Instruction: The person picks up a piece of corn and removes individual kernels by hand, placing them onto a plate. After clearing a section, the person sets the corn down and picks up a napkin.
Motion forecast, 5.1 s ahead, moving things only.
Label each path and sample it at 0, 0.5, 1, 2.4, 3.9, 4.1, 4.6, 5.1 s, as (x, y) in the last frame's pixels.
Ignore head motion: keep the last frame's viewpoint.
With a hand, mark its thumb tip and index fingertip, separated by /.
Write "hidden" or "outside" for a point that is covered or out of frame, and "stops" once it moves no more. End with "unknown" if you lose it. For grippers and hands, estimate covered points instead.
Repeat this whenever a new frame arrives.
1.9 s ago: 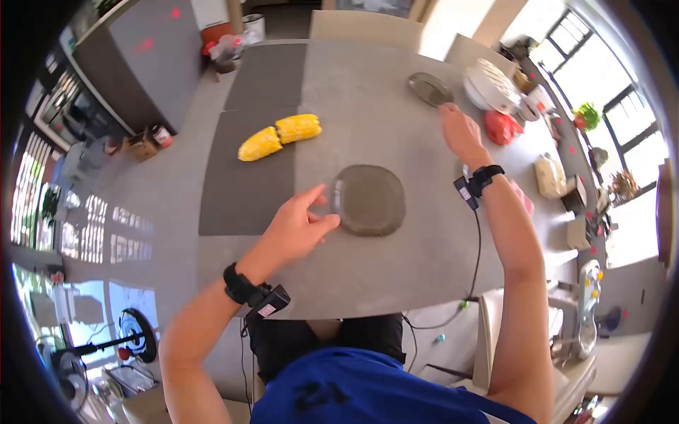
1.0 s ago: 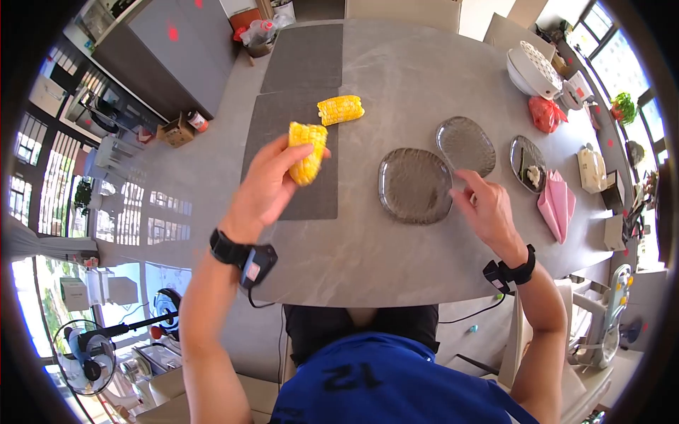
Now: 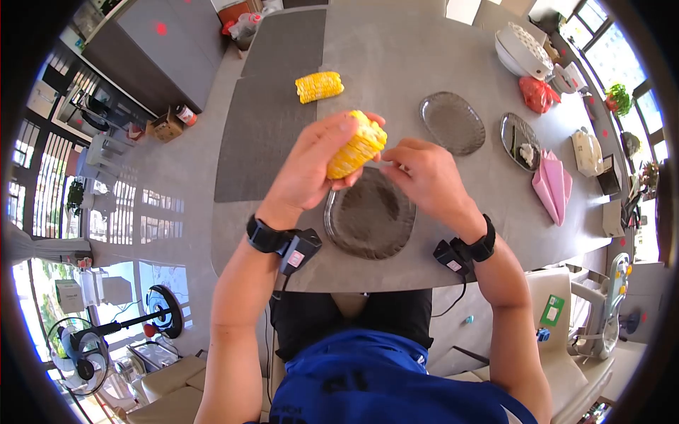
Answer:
tapered corn cob piece: (356, 145) (358, 169) (362, 176) (352, 173) (326, 152) (325, 153) (347, 167) (349, 175)
left hand: (351, 118)/(379, 124) (360, 147)/(379, 147) (378, 175)/(387, 158) (362, 149)/(379, 156) (308, 116)/(353, 127) (309, 121)/(351, 129) (342, 138)/(372, 150) (350, 148)/(373, 163)
right hand: (388, 171)/(388, 159) (383, 180)/(383, 171) (388, 177)/(384, 176) (378, 189)/(381, 171) (376, 209)/(374, 208) (375, 212)/(370, 210) (379, 183)/(380, 166) (382, 181)/(379, 176)

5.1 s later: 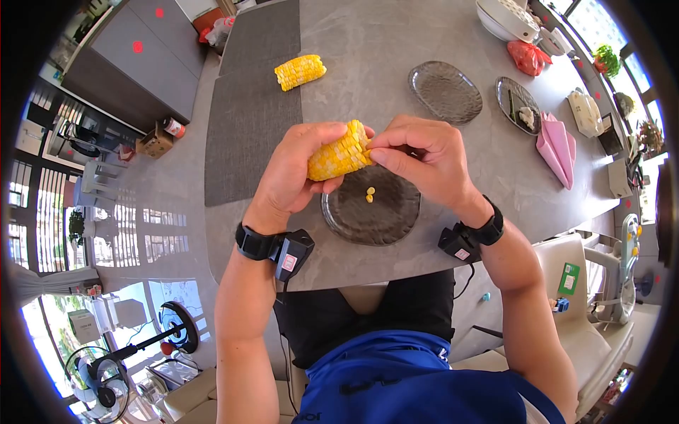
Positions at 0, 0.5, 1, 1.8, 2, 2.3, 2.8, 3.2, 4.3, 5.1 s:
tapered corn cob piece: (341, 153) (344, 160) (321, 132) (340, 152) (341, 151) (342, 151) (344, 156) (323, 134) (346, 149) (326, 134)
left hand: (338, 123)/(367, 139) (337, 127)/(365, 147) (304, 102)/(345, 109) (340, 123)/(367, 138) (339, 123)/(366, 138) (341, 123)/(366, 139) (340, 126)/(369, 143) (307, 104)/(345, 115) (351, 128)/(367, 129) (311, 100)/(348, 113)
right hand: (378, 156)/(375, 151) (381, 153)/(374, 154) (367, 192)/(369, 189) (374, 155)/(373, 147) (374, 156)/(373, 148) (375, 156)/(374, 148) (383, 157)/(378, 152) (368, 195)/(365, 190) (378, 151)/(376, 143) (371, 184)/(368, 180)

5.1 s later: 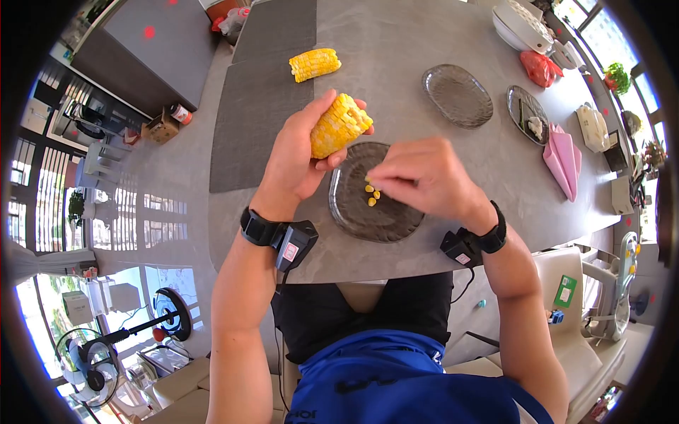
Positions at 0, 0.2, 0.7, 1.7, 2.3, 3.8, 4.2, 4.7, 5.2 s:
tapered corn cob piece: (339, 126) (338, 125) (359, 148) (345, 129) (350, 133) (365, 141) stops
left hand: (328, 92)/(363, 107) (326, 92)/(360, 106) (367, 119)/(387, 133) (337, 98)/(366, 114) (340, 107)/(373, 117) (376, 124)/(383, 124) (381, 122)/(391, 133) (371, 116)/(387, 127) (364, 115)/(386, 129)
right hand: (382, 180)/(379, 175) (374, 196)/(376, 191) (379, 161)/(390, 145) (390, 164)/(390, 158) (392, 144)/(399, 127) (397, 146)/(398, 139) (399, 147)/(397, 138) (395, 147)/(395, 137) (388, 149)/(390, 133)

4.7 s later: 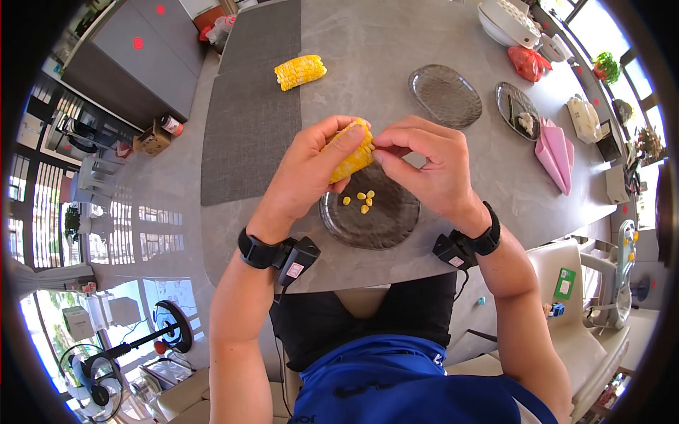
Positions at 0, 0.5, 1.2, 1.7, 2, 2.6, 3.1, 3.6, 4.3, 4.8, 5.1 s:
tapered corn cob piece: (352, 151) (352, 153) (354, 155) (352, 153) (338, 140) (334, 140) (342, 152) (345, 152) (330, 139) (339, 143) (342, 151)
corn kernel: hidden hidden hidden hidden (387, 140) (384, 220) stops
corn kernel: hidden hidden hidden hidden hidden hidden hidden hidden (378, 175) (356, 226) (356, 226)
left hand: (355, 123)/(373, 133) (349, 122)/(372, 135) (349, 121)/(372, 139) (348, 117)/(374, 139) (319, 102)/(361, 120) (315, 114)/(359, 117) (337, 122)/(370, 132) (348, 125)/(370, 134) (317, 109)/(356, 118) (329, 115)/(362, 125) (339, 123)/(366, 139)
right hand: (381, 154)/(381, 143) (375, 156)/(376, 139) (381, 151)/(382, 140) (383, 157)/(386, 147) (396, 146)/(399, 141) (373, 170)/(378, 155) (378, 166)/(378, 150) (384, 154)/(379, 146) (389, 174)/(383, 170) (378, 165)/(382, 144) (380, 161)/(379, 147)

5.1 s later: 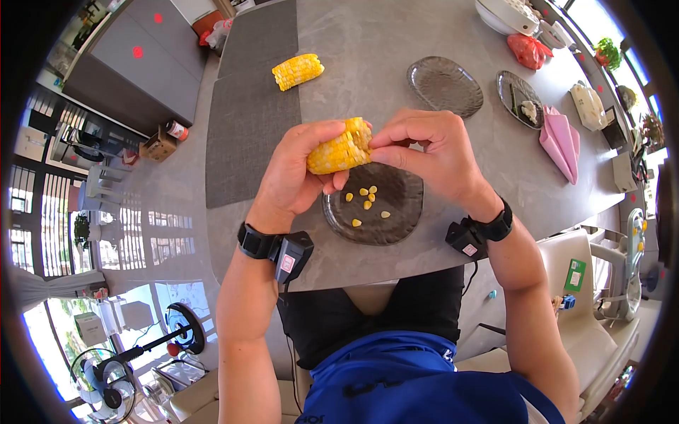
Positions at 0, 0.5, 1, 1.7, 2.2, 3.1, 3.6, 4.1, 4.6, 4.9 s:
tapered corn cob piece: (339, 147) (341, 147) (332, 138) (338, 145) (343, 146) (335, 127) (349, 137) (346, 136) (343, 136) (329, 125)
corn kernel: hidden hidden (372, 177) (375, 232) stops
left hand: (334, 120)/(363, 134) (329, 118)/(359, 135) (318, 110)/(354, 116) (325, 117)/(360, 130) (332, 118)/(356, 136) (315, 107)/(340, 112) (345, 117)/(359, 116) (345, 115)/(358, 121) (329, 107)/(350, 126) (308, 99)/(334, 117)
right hand: (378, 155)/(377, 142) (379, 146)/(374, 143) (381, 175)/(377, 172) (379, 159)/(376, 145) (380, 148)/(380, 146) (377, 167)/(378, 157) (379, 149)/(379, 137) (379, 141)/(379, 135) (391, 134)/(388, 140) (365, 207)/(364, 196)

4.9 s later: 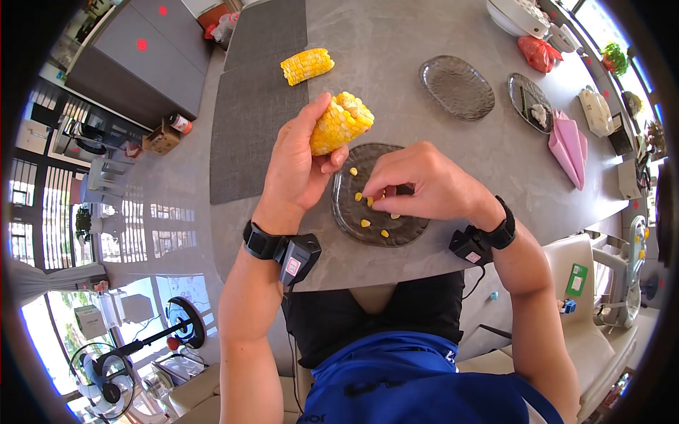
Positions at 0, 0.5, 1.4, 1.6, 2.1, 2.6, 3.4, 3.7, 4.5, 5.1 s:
tapered corn cob piece: (341, 123) (356, 137) (345, 128) (346, 130) (355, 136) (360, 141) (358, 143) (363, 146) (333, 125) (341, 132)
left hand: (320, 95)/(345, 115) (348, 109)/(369, 128) (330, 100)/(349, 120) (332, 101)/(350, 119) (350, 113)/(369, 127) (352, 114)/(370, 136) (352, 115)/(368, 133) (358, 117)/(370, 131) (372, 145)/(355, 110) (374, 149)/(359, 117)
right hand: (376, 209)/(375, 198) (388, 152)/(390, 139) (389, 189)/(386, 183) (387, 183)/(386, 176) (389, 152)/(390, 140) (394, 141)/(391, 139) (391, 144)/(388, 138) (397, 138)/(398, 133) (393, 137)/(386, 136) (386, 147)/(383, 146)

